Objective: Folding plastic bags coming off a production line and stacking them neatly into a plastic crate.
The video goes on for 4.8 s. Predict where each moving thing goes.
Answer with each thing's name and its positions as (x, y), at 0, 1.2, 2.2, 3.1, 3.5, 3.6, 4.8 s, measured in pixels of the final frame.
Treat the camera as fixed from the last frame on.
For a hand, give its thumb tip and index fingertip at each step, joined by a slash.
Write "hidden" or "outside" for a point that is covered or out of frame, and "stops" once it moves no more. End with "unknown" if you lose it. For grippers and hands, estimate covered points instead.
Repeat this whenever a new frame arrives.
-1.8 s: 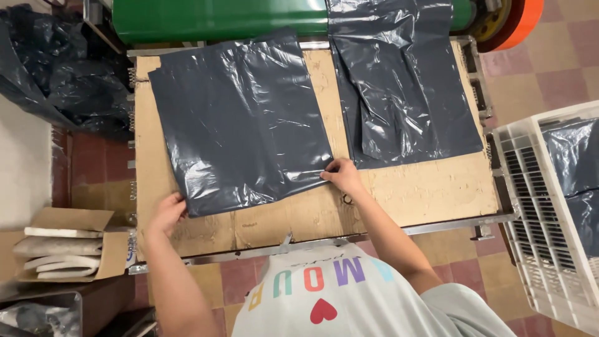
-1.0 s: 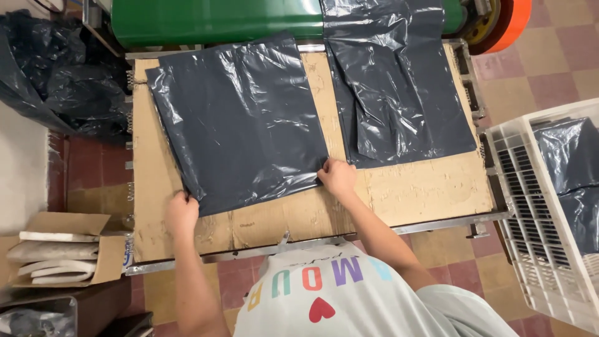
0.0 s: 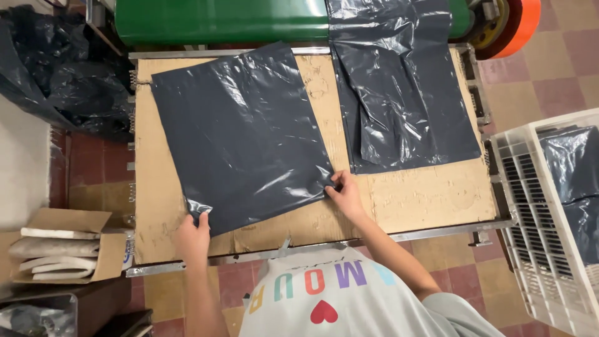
dark gray plastic bag: (243, 137) (247, 145) (260, 181) (257, 188) (249, 188) stops
dark gray plastic bag: (401, 84) (401, 84) (401, 84) (401, 84) (396, 80) (396, 82) (528, 166)
left hand: (205, 214)/(200, 228) (254, 132)/(252, 124) (234, 243)/(226, 234) (223, 186)/(210, 183) (364, 139)/(349, 139) (371, 141)/(359, 145) (411, 256)/(385, 262)
right hand: (327, 188)/(334, 180) (274, 76)/(278, 66) (287, 233)/(272, 195) (363, 182)/(360, 179) (456, 140)/(477, 138) (455, 139)/(478, 137) outside

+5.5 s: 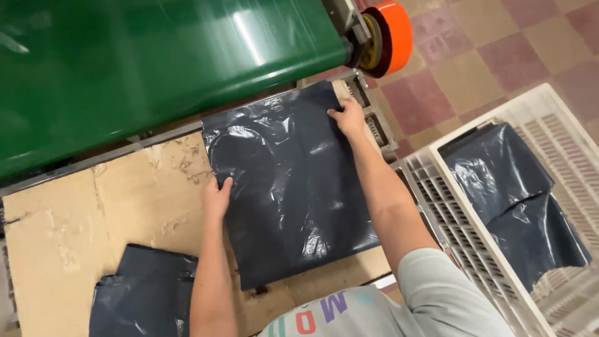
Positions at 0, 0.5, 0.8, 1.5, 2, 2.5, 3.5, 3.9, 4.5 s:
dark gray plastic bag: (290, 183) (284, 177) (283, 178) (299, 209) (298, 219) (301, 221) (352, 216) (366, 239) (310, 263)
left hand: (231, 177)/(224, 176) (217, 169)/(211, 173) (233, 178)/(210, 163) (220, 176)/(259, 174) (228, 204)/(222, 201) (283, 275)/(280, 272) (319, 197)/(306, 188) (319, 257)/(311, 253) (119, 292)/(114, 287)
right hand: (329, 111)/(335, 108) (316, 105)/(333, 92) (316, 108)/(339, 90) (340, 171)/(339, 163) (369, 224)/(362, 220) (300, 274)/(288, 241) (369, 244)/(368, 244) (353, 212)/(364, 207) (344, 252)/(347, 250)

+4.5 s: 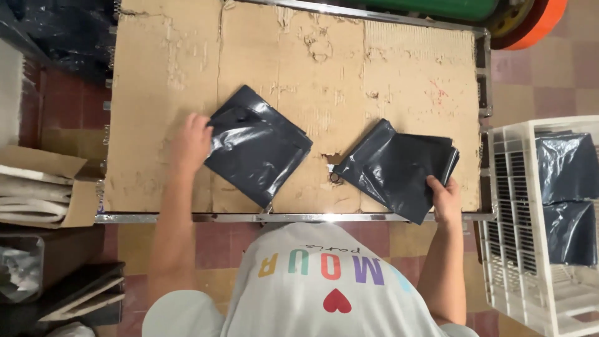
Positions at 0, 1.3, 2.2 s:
dark gray plastic bag: (256, 146) (256, 146) (405, 169)
dark gray plastic bag: (399, 170) (260, 134) (396, 163)
left hand: (211, 128)/(207, 121) (228, 137)/(205, 116) (410, 144)/(397, 96)
right hand: (428, 175)/(429, 174) (258, 188)/(259, 165) (408, 175)/(410, 167)

